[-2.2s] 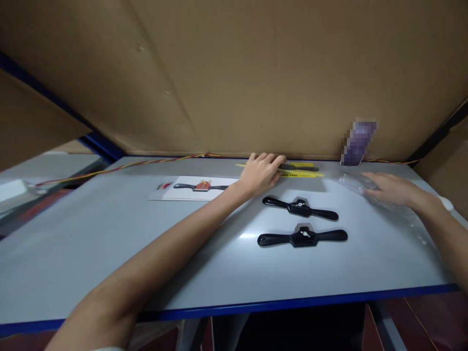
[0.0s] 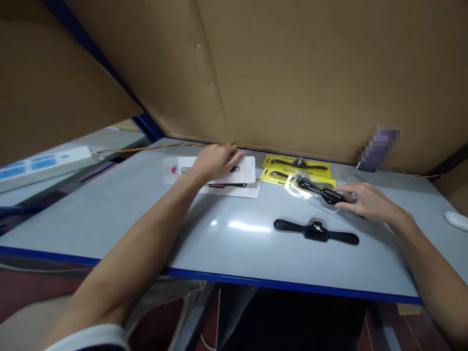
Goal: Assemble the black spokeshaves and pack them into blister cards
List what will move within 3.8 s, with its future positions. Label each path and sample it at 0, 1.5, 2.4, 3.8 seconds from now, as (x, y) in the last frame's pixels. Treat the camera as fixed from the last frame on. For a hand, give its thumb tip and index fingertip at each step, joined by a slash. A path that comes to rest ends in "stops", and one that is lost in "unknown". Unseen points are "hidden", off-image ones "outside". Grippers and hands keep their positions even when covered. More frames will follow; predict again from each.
black spokeshave: (329, 195) (311, 199) (317, 193) hidden
yellow and white backing card: (212, 170) (261, 187) (267, 186) (313, 174)
clear plastic blister: (328, 197) (315, 203) (322, 195) hidden
left hand: (241, 155)/(233, 162) (303, 194)/(290, 186) (254, 172)/(238, 176) (235, 135)/(246, 146)
right hand: (333, 204)/(337, 203) (318, 192)/(314, 194) (341, 189)/(342, 194) (339, 177)/(337, 176)

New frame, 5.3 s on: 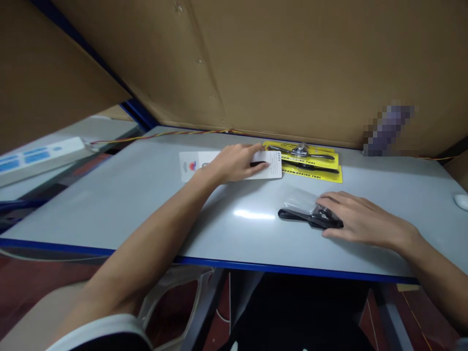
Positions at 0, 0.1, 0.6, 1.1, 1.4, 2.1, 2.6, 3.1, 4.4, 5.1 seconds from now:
black spokeshave: (319, 217) (322, 220) (319, 211) (341, 201) (332, 197) (332, 195) (320, 192) (307, 190) hidden hidden
yellow and white backing card: (231, 165) (234, 167) (227, 166) (236, 168) (243, 174) (246, 183) (276, 192) (265, 182) (290, 178) (293, 178)
clear plastic blister: (316, 209) (319, 219) (316, 210) (344, 208) (330, 200) (331, 198) (324, 197) (318, 195) (334, 193) hidden
left hand: (266, 164)/(261, 152) (268, 165)/(265, 153) (268, 164)/(264, 154) (282, 169)/(272, 162) (286, 174)/(276, 167) (282, 180)/(269, 184) (319, 200)/(300, 188) (306, 189)/(286, 179) (319, 189)/(320, 180) (321, 184)/(312, 177)
right hand: (324, 233)/(315, 212) (327, 230)/(313, 213) (334, 217)/(315, 204) (342, 196)/(324, 189) (334, 188)/(323, 185) (335, 182)/(330, 187) (316, 191)/(308, 192) (336, 205)/(323, 190) (326, 204)/(313, 181) (325, 190)/(326, 192)

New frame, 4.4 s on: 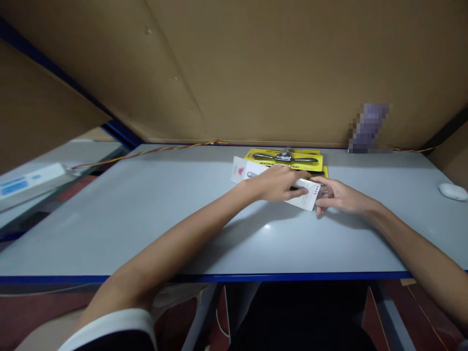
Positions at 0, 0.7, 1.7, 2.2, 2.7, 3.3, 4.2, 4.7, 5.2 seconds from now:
black spokeshave: hidden hidden hidden (281, 190) (281, 189) (288, 191) (300, 187) (296, 186) (293, 198)
yellow and white backing card: (275, 183) (281, 183) (273, 184) (282, 193) (278, 191) (290, 195) (290, 187) (279, 182) (208, 168)
clear plastic blister: (322, 193) hidden hidden (281, 190) (281, 189) (289, 190) (299, 185) (295, 184) (310, 149)
left hand: (306, 191)/(307, 182) (307, 185)/(299, 180) (318, 182)/(294, 186) (262, 163)/(259, 170) (241, 161)/(233, 173) (281, 184)/(276, 191) (262, 171)/(273, 169) (251, 145)/(254, 157) (181, 147)/(176, 148)
right hand: (313, 205)/(300, 184) (310, 192)/(313, 194) (309, 198)/(309, 201) (326, 194)/(317, 189) (336, 175)/(345, 174) (313, 187)/(321, 189) (298, 195)/(299, 175) (293, 195)/(296, 177) (324, 171)/(324, 146)

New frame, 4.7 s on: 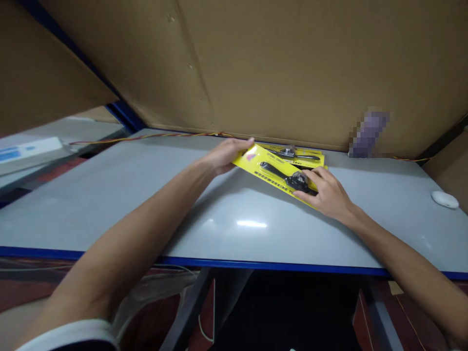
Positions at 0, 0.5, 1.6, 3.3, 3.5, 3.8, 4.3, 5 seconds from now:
black spokeshave: (297, 181) (294, 189) (294, 189) (294, 189) (294, 189) (294, 189) (294, 189) (297, 194)
black spokeshave: (288, 154) (288, 154) (288, 154) (298, 179) stops
yellow and white backing card: (290, 156) (290, 156) (289, 156) hidden (207, 150) (207, 152) (203, 156) (215, 163)
yellow and white backing card: (282, 175) (210, 159) (209, 165) (209, 165) (209, 165) (209, 165) (209, 165) hidden
clear plastic blister: (288, 154) (288, 154) (288, 154) (292, 163) (321, 145) (353, 168) (358, 173) (372, 182)
clear plastic blister: (295, 180) (313, 147) (367, 184) (378, 188) hidden hidden hidden hidden
left hand: (256, 139)/(257, 151) (184, 135)/(179, 136) (261, 163)/(269, 152) unknown
right hand: (293, 190)/(297, 174) (324, 169)/(326, 145) (359, 168)/(348, 167) (302, 186)/(306, 161) (329, 167)/(339, 144) (360, 176)/(367, 165) (348, 171)/(346, 158) (303, 188)/(298, 173)

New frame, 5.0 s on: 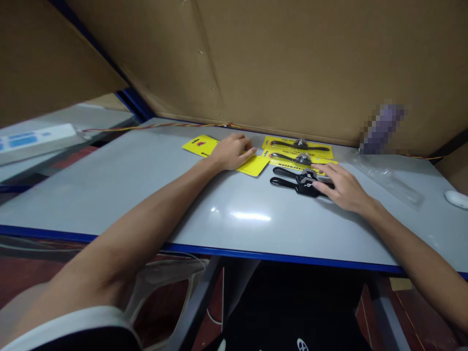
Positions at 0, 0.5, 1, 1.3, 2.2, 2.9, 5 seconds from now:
black spokeshave: (303, 159) (304, 160) (313, 146) (322, 143) (304, 149) (308, 148) (311, 162)
yellow and white backing card: (301, 162) (303, 163) (309, 149) (319, 145) (296, 145) (296, 145) (218, 157)
clear plastic blister: (303, 159) (304, 160) (311, 146) (321, 143) (303, 148) (306, 147) hidden
left hand: (255, 150)/(251, 153) (251, 151)/(246, 153) (241, 131)/(242, 142) (253, 137)/(252, 148) (263, 131)/(269, 132) (260, 130)/(267, 131) (248, 151)/(248, 149)
right hand: (313, 184)/(308, 168) (299, 169)/(301, 160) (309, 156)/(310, 141) (317, 153)/(312, 133) (303, 160)/(301, 140) (307, 160)/(306, 139) unknown

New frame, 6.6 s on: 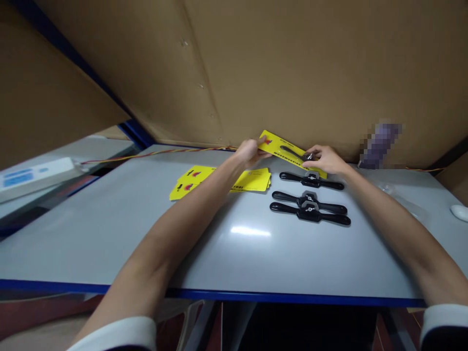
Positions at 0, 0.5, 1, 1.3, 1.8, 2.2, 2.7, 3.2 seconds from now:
black spokeshave: (309, 214) (309, 214) (309, 214) (309, 214) (309, 214) (306, 209) (305, 194) (304, 196)
black spokeshave: (308, 202) (308, 202) (308, 202) (308, 202) (308, 202) (307, 198) (306, 185) (306, 187)
black spokeshave: (309, 158) (305, 170) (304, 171) (304, 171) (303, 175) (304, 177) (304, 171) (304, 171)
yellow and white backing card: (292, 154) (203, 130) (227, 178) (229, 179) (225, 180) (235, 162) stops
clear plastic blister: (307, 157) (309, 164) (388, 189) (378, 186) (391, 199) stops
left hand: (266, 139)/(270, 141) (175, 135)/(178, 133) (201, 154)/(201, 161) (250, 163)/(238, 173) (262, 194)/(265, 167) (267, 174)/(269, 157) (282, 170)/(288, 162) (294, 189)/(296, 186)
right hand: (301, 166)/(303, 157) (304, 163)/(307, 153) (382, 188)/(392, 182) (352, 183)/(355, 171) (298, 179)/(297, 167) (305, 219)/(299, 173) (302, 188)/(298, 174) (312, 193)/(301, 193)

